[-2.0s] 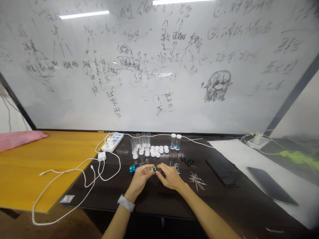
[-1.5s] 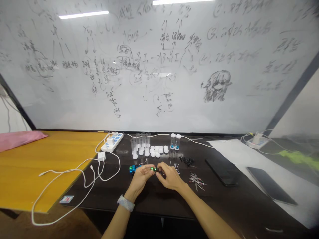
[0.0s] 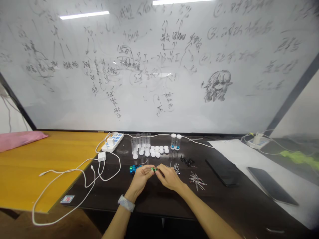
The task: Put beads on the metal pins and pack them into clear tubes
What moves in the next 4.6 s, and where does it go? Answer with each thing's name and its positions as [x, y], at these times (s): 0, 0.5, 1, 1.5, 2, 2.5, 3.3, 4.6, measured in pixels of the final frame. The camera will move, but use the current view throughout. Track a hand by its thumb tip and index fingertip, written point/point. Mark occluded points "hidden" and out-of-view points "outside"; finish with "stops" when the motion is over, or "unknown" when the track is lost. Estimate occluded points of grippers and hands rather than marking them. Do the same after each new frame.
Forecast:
green bead on metal pin: [153, 169] [153, 169] [152, 169] [150, 167] [155, 170] [159, 169] [163, 160] [150, 170]
clear plastic tube: [134, 145] [134, 145] [134, 145] [134, 145] [134, 145] [134, 146] [153, 167] [154, 167]
left hand: [155, 171]/[154, 167] [155, 171]/[154, 167] [154, 171]/[153, 167] [154, 168]/[154, 164] [155, 170]/[154, 170] [137, 150]/[130, 147] [156, 171]/[154, 167] [155, 170]/[153, 165]
right hand: [157, 171]/[157, 173] [156, 171]/[156, 173] [155, 171]/[156, 175] [158, 166]/[156, 168] [156, 166]/[153, 167] [159, 163]/[159, 164] [168, 156]/[167, 151] [162, 164]/[158, 164]

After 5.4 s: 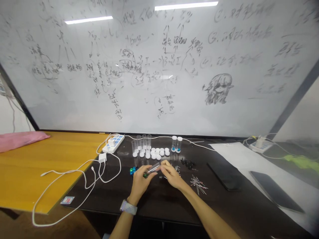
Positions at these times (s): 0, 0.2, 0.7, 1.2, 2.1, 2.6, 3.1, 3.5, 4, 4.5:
white tube cap: [159, 157] [159, 157] [158, 157] [159, 161] stops
small metal hex key: [168, 179] [168, 179] [168, 179] [167, 179] [161, 165] hidden hidden hidden hidden hidden
left hand: [156, 173]/[153, 167] [156, 173]/[154, 168] [151, 169]/[148, 163] [150, 168]/[147, 163] [157, 176]/[156, 168] [155, 173]/[154, 167] [154, 173]/[153, 167] [155, 173]/[154, 166] stops
right hand: [161, 167]/[155, 170] [162, 165]/[155, 170] [161, 163]/[158, 159] [168, 178]/[169, 179] [161, 163]/[162, 164] [168, 158]/[168, 164] [159, 165]/[159, 162] stops

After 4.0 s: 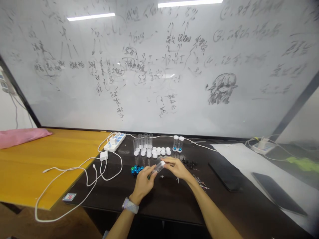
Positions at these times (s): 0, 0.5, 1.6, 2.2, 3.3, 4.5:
green bead on metal pin: hidden hidden [172, 157] [184, 152] stops
clear plastic tube: [159, 168] [158, 167] [174, 151] [185, 147] stops
white tube cap: [162, 163] [161, 163] [178, 142] [186, 140] stops
left hand: [156, 172]/[158, 165] [155, 171]/[157, 166] [151, 167]/[152, 161] [146, 165]/[148, 163] [140, 172]/[140, 169] [158, 173]/[157, 168]
right hand: [163, 165]/[160, 160] [163, 165]/[159, 161] [174, 145]/[176, 142] [184, 142]/[185, 138] [189, 157]/[187, 158] [197, 181]/[197, 183]

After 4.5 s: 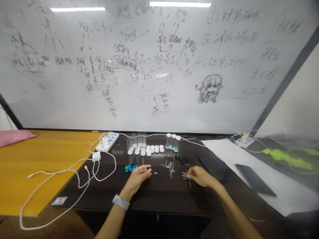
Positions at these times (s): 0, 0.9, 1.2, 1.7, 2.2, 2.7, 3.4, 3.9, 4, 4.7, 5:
thin metal pin: [188, 175] [186, 164] [187, 164] [158, 159] [154, 162] [153, 164] [152, 163] [146, 161] stops
tiny silver screw: [157, 173] [157, 173] [157, 173] [157, 173] [157, 173] [157, 173] [157, 173] [157, 173] [157, 173] [155, 167] [153, 164]
right hand: [188, 175]/[189, 178] [188, 164]/[185, 162] [189, 164]/[187, 164] [158, 160]/[156, 159] [154, 162]/[153, 162] [153, 163]/[151, 163] [151, 165]/[149, 164] [160, 173]/[159, 174] [160, 173]/[158, 174] [156, 168]/[156, 170] [156, 167]/[154, 167]

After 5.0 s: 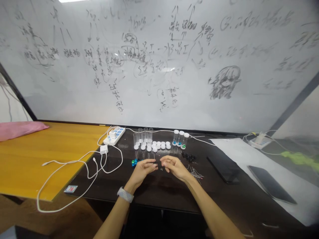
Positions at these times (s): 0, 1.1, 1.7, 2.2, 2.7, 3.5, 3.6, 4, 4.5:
right hand: [163, 163]/[161, 163] [161, 164]/[161, 163] [157, 163]/[157, 164] [158, 163]/[157, 165] [159, 163]/[157, 166] [158, 163]/[154, 164] [158, 162]/[156, 163] [158, 164]/[156, 165] [166, 156]/[162, 155]

